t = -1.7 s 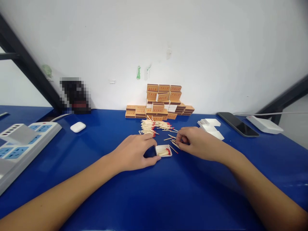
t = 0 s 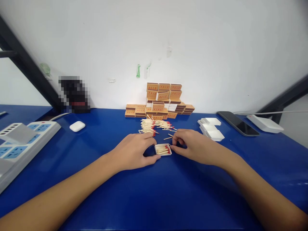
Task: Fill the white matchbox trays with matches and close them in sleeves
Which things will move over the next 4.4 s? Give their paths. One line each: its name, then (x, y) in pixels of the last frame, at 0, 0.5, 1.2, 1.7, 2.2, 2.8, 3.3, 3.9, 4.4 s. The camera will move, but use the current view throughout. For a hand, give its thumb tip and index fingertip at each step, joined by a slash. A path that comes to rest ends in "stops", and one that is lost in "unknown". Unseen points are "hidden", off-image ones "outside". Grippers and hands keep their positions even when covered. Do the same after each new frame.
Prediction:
few red-tipped matches: hidden hidden (176, 140) (174, 141) (163, 149) hidden hidden hidden hidden
right hand: (173, 145)/(178, 148) (172, 138)/(173, 139) (176, 132)/(175, 135) (176, 138)/(179, 142) (169, 142)/(169, 146) (175, 135)/(175, 137) (178, 131)/(179, 136) (175, 131)/(176, 135) (174, 132)/(177, 135)

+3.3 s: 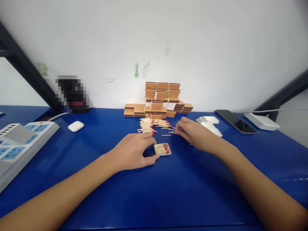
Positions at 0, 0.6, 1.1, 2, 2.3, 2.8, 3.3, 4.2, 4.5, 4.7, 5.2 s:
few red-tipped matches: hidden hidden hidden hidden hidden hidden (171, 132) (166, 133) (160, 147) hidden hidden
right hand: (177, 130)/(178, 134) (174, 129)/(175, 134) (173, 130)/(175, 134) (169, 137)/(168, 140) (169, 134)/(171, 138) (170, 134)/(170, 137) (173, 130)/(174, 133) (169, 132)/(171, 136) (164, 143)/(163, 147) (165, 142)/(163, 145) (177, 127)/(180, 128)

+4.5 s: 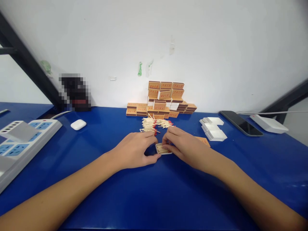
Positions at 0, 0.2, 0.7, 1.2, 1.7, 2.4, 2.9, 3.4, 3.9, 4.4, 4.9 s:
red-tipped match: hidden hidden (179, 129) (171, 132) (164, 146) hidden hidden hidden hidden hidden hidden
small bunch of red-tipped matches: hidden hidden hidden hidden hidden hidden hidden hidden hidden (166, 124) (172, 127)
right hand: (167, 143)/(166, 148) (168, 143)/(166, 146) (181, 127)/(183, 128) (173, 130)/(176, 134) (170, 145)/(168, 149) (166, 147)/(166, 151) (166, 144)/(167, 147) (167, 143)/(168, 146) (173, 132)/(174, 134) (170, 126)/(168, 126) (174, 126)/(175, 127)

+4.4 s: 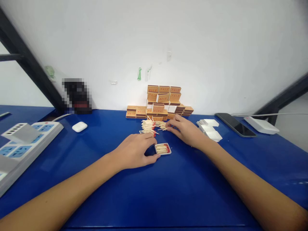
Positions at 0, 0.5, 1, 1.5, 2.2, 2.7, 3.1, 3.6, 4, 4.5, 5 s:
small bunch of red-tipped matches: (164, 126) (170, 128) (166, 140) (159, 146) (160, 146) (160, 146) stops
right hand: (169, 128)/(167, 128) (172, 128)/(173, 129) (170, 139)/(172, 143) (165, 143)/(166, 147) (168, 143)/(167, 147) (166, 144)/(167, 148) (167, 145)/(167, 149) (167, 148)/(167, 152) (163, 148)/(163, 150) (159, 151)/(164, 154) (160, 150)/(166, 153)

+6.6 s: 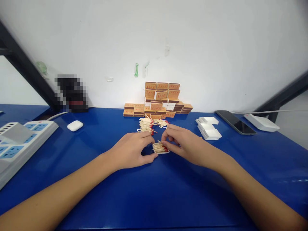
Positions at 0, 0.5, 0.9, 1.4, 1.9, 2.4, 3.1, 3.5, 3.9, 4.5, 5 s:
orange matchbox sleeve: (188, 106) (188, 106) (188, 106) (188, 106) (188, 106) (188, 106) (188, 106) (188, 106) (188, 106) (196, 97) (153, 130)
left hand: (156, 154)/(152, 149) (156, 154)/(152, 148) (156, 153)/(152, 148) (156, 154)/(152, 148) (156, 153)/(153, 147) (156, 154)/(153, 147) (156, 153)/(151, 148) (155, 154)/(152, 147) (155, 152)/(152, 146) (151, 136)/(149, 125) (152, 137)/(151, 127)
right hand: (165, 142)/(166, 146) (165, 141)/(165, 146) (165, 142)/(164, 147) (165, 143)/(166, 148) (167, 143)/(164, 146) (168, 142)/(167, 145) (165, 145)/(169, 147) (199, 118)/(203, 120) (192, 114)/(194, 114) (198, 96)/(201, 104) (162, 133)/(165, 137)

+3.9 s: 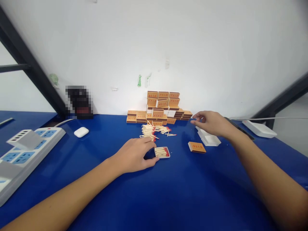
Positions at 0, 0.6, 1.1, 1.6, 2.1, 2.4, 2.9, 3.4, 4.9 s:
white matchbox tray: (162, 153) (162, 153) (162, 153) (170, 138) (168, 138) (169, 139) (169, 137) (166, 137) hidden
orange matchbox sleeve: (188, 113) (195, 106) (156, 136) (153, 136) (154, 138) (155, 138) (155, 138) (156, 138) (131, 115)
left hand: (157, 158)/(154, 151) (153, 142)/(152, 131) (155, 143)/(154, 134) (153, 143)/(153, 132) (154, 145)/(156, 132) (153, 145)/(157, 134) (153, 146)/(156, 131) (155, 146)/(157, 133) (128, 118)/(128, 113)
right hand: (192, 120)/(193, 120) (196, 104)/(200, 111) (164, 139)/(167, 142) (173, 143)/(171, 136) (172, 143)/(169, 135) (173, 145)/(170, 137) (172, 142)/(168, 134) (167, 144)/(165, 135) (182, 125)/(177, 122)

